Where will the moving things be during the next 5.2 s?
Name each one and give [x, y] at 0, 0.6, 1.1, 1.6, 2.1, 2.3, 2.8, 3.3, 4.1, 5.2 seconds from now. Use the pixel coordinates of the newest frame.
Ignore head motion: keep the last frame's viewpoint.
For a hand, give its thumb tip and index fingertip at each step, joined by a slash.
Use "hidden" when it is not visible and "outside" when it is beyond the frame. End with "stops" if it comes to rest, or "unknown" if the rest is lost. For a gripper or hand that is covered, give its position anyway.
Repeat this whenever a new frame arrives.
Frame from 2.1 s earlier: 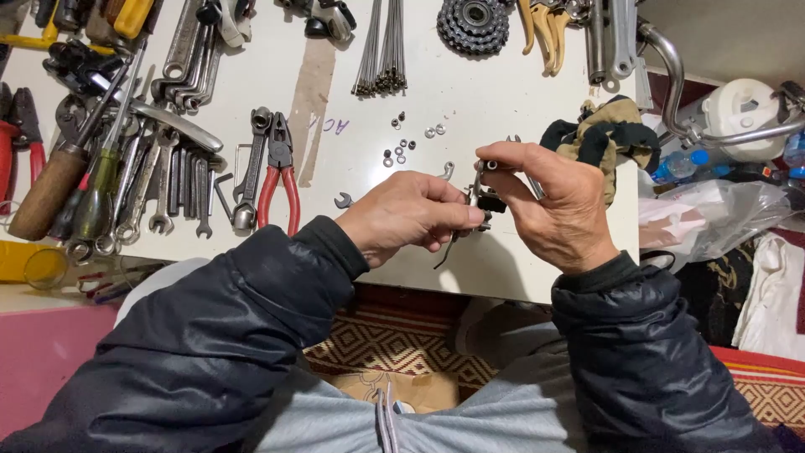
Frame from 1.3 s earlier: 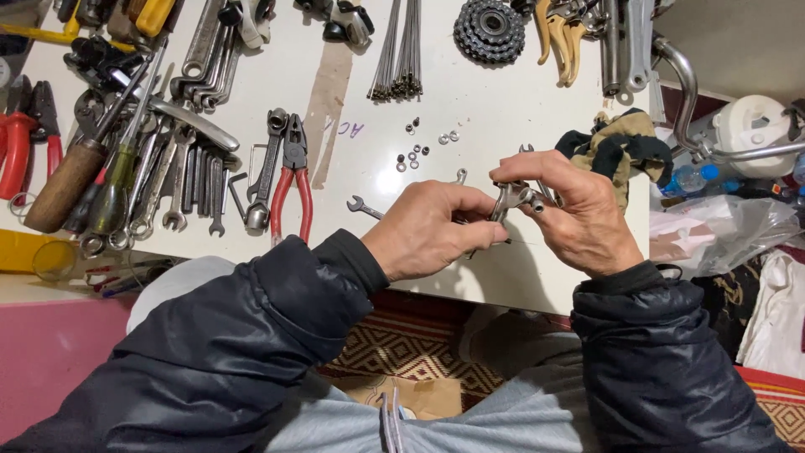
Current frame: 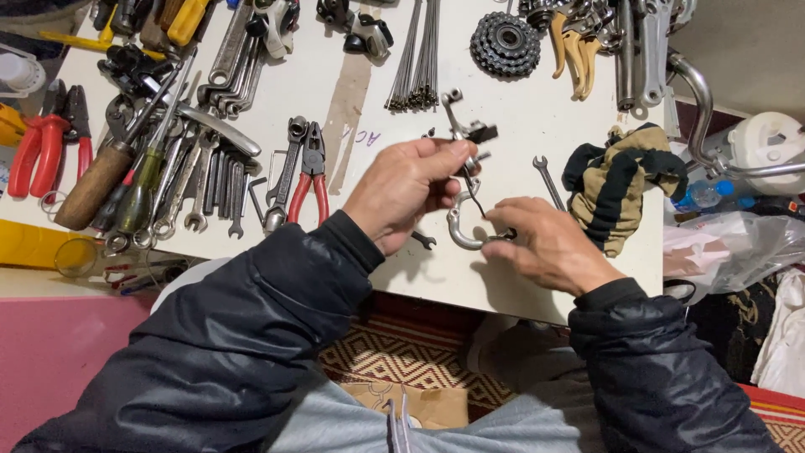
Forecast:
brake caliper arm with pivot bolt and spring: [463, 145] [385, 104] [371, 99] [372, 97] [372, 97] [372, 96] [374, 96] [373, 96] [374, 98] [382, 103]
left hand: [469, 140]/[473, 155] [388, 96]/[397, 108] [376, 97]/[389, 110] [382, 104]/[385, 114] [381, 103]/[385, 113] [382, 102]/[385, 113] [384, 103]/[385, 118] [385, 102]/[389, 120] [387, 104]/[388, 122] [393, 109]/[397, 124]
right hand: [480, 249]/[486, 224] [461, 186]/[459, 177] [449, 176]/[450, 168] [493, 153]/[492, 154] [452, 160]/[455, 152] [446, 164]/[447, 154] [463, 174]/[441, 159] [454, 167]/[441, 159] [443, 170]/[426, 167] [419, 177]/[425, 176]

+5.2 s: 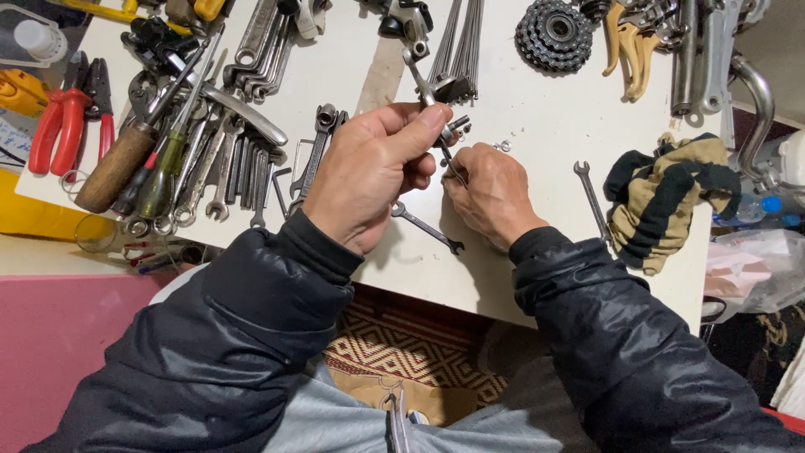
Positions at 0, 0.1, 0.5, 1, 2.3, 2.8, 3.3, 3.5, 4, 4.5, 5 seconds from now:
right hand: [451, 178]/[458, 176] [453, 177]/[460, 177] [453, 173]/[465, 183] [449, 184]/[454, 193] [489, 180]/[491, 181] [490, 182]/[484, 174] [489, 184]/[486, 176] [487, 183]/[485, 175] [487, 184]/[487, 177] [489, 181]/[489, 181] [479, 179]/[484, 172]

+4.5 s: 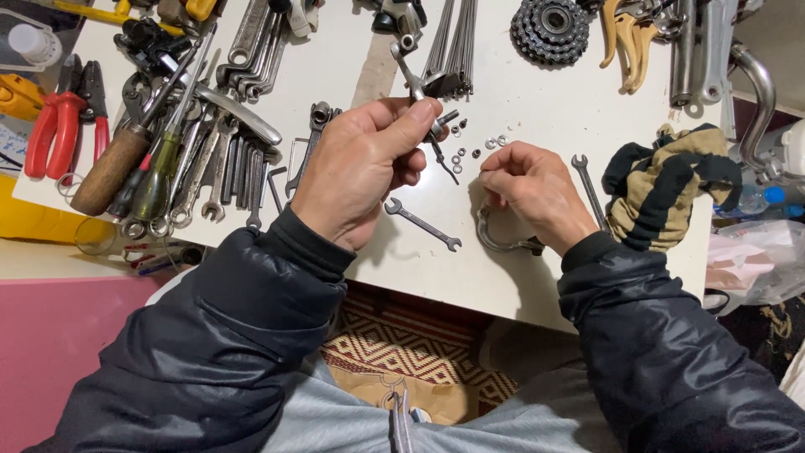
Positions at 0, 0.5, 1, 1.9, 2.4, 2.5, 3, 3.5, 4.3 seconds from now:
brake caliper arm with pivot bolt and spring: [420, 98] [418, 98] [420, 99] [424, 104] [450, 120] [451, 121] [454, 123] [445, 117] [428, 111]
small metal washer: [482, 174] [483, 167] [500, 154] [511, 121] [493, 139] [492, 141] [473, 151] hidden hidden
left hand: [432, 106]/[434, 124] [431, 105]/[432, 125] [433, 107]/[432, 126] [438, 113]/[439, 134] [462, 130]/[462, 148] [464, 130]/[464, 148] [465, 134]/[465, 151] [462, 134]/[461, 139] [446, 121]/[441, 139]
right hand: [484, 176]/[484, 176] [474, 174]/[479, 167] [500, 158]/[501, 156] [513, 128]/[521, 112] [497, 146]/[503, 131] [497, 146]/[500, 134] [484, 154]/[475, 142] [495, 149]/[484, 116] [462, 167]/[461, 173]

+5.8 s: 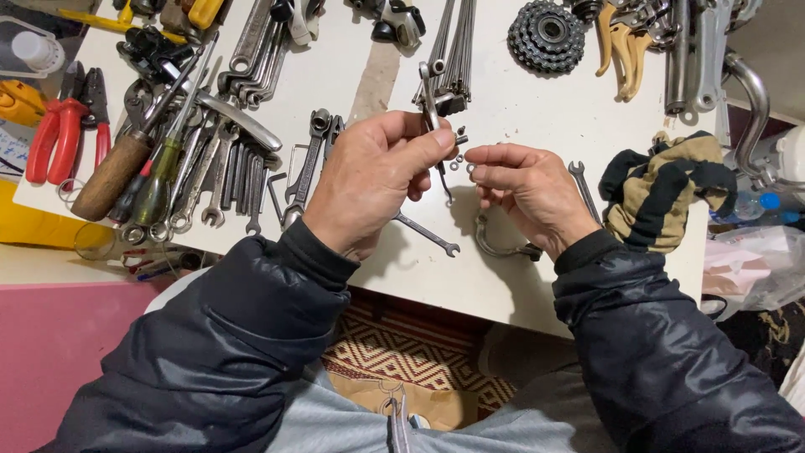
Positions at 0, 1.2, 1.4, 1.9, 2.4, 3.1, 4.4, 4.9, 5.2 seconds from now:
brake caliper arm with pivot bolt and spring: [434, 121] [437, 122] [437, 123] [437, 123] [442, 125] [455, 137] [443, 125] [445, 125] [455, 130]
curved silver brake arm with pad: [483, 245] [483, 245] [483, 245] [483, 245] [483, 245] [483, 245] [483, 245] [485, 243] [527, 206]
small metal washer: [472, 167] [473, 168] [473, 169] [472, 166] [490, 149] [480, 161] hidden hidden hidden
left hand: [451, 133]/[448, 149] [455, 135]/[453, 151] [455, 137]/[455, 150] [454, 138]/[455, 149] [458, 138]/[455, 152] [471, 154]/[469, 155] [461, 141]/[457, 146] [463, 144]/[465, 143] [470, 146]/[470, 149]
right hand: [473, 176]/[468, 158] [476, 169]/[476, 165] [477, 170]/[477, 164] [476, 168]/[465, 158] [495, 154]/[487, 140] [489, 163]/[484, 150] [496, 191]/[490, 169] [523, 259]/[515, 241] [555, 235]/[549, 221]

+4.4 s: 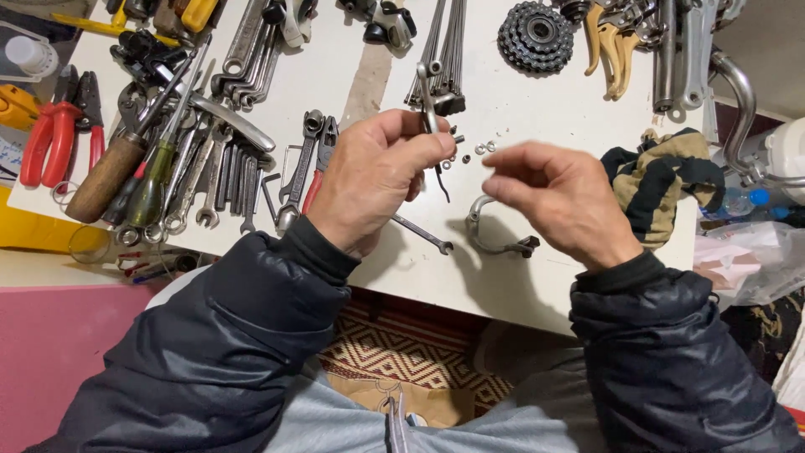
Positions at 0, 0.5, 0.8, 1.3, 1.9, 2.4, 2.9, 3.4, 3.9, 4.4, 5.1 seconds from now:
brake caliper arm with pivot bolt and spring: [431, 123] [434, 123] [444, 127] [465, 139] [467, 143] [464, 141] [464, 143] [469, 148] [467, 143] [472, 147] [480, 160]
curved silver brake arm with pad: [477, 240] [478, 241] [518, 203] [509, 183] [501, 181] [499, 184] [506, 189] [495, 187] [500, 182] [501, 183] [494, 193]
left hand: [449, 138]/[446, 144] [452, 141]/[454, 141] [458, 143]/[459, 146] [480, 160]/[483, 161] [482, 163]/[480, 168] [479, 162]/[476, 165] [481, 163]/[476, 169] [483, 166]/[477, 175] [483, 160]/[475, 170] [486, 166]/[476, 177] [489, 166]/[489, 181]
right hand: [486, 188]/[480, 166] [516, 256]/[508, 238] [545, 232]/[540, 217] [516, 229]/[510, 208] [507, 228]/[503, 212] [503, 231]/[499, 213] [496, 245]/[489, 225] [496, 240]/[492, 221] [506, 226]/[502, 214] [504, 229]/[501, 212] [502, 226]/[495, 221]

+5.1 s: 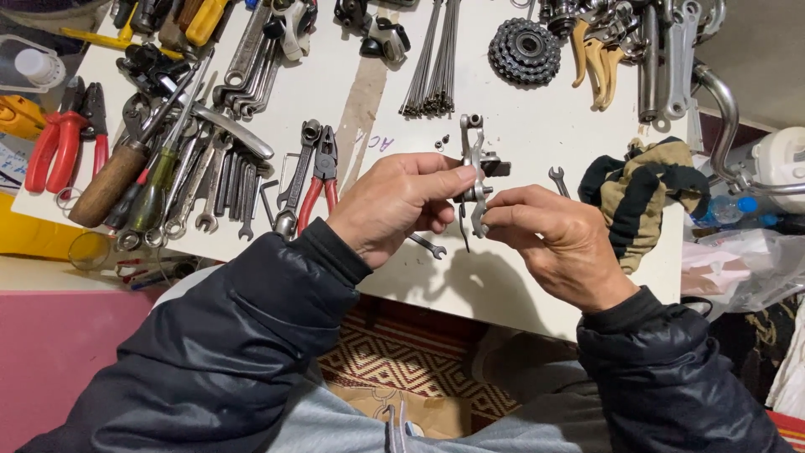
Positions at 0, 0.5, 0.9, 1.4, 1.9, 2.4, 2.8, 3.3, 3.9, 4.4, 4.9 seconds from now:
brake caliper arm with pivot bolt and spring: [467, 166] [468, 169] [468, 169] [469, 178] [450, 149] [434, 136] [382, 105] [368, 106] [382, 114] [394, 118] [411, 130]
curved silver brake arm with pad: [481, 198] [481, 202] [480, 203] [478, 197] [470, 187] [456, 172] [411, 139] [399, 139] [410, 148] [421, 156] [430, 164]
small metal washer: hidden hidden hidden hidden hidden hidden [438, 172] hidden hidden hidden [484, 152]
left hand: [475, 172]/[476, 186] [486, 196]/[488, 192] [490, 190]/[483, 195] [490, 194]/[487, 197] [469, 164]/[472, 171] [450, 151]/[451, 151] [404, 109]/[406, 118] [390, 113]/[394, 122] [402, 121]/[403, 132] [417, 125]/[410, 140] [430, 139]/[427, 158]
right hand: [490, 230]/[483, 225] [490, 230]/[486, 222] [484, 235]/[483, 222] [465, 257]/[510, 143] [456, 247]/[482, 172] [518, 178]/[514, 175] [463, 184]/[461, 178] [448, 172]/[440, 167] [449, 179]/[438, 183] [445, 176]/[460, 190] [488, 156]/[489, 143]

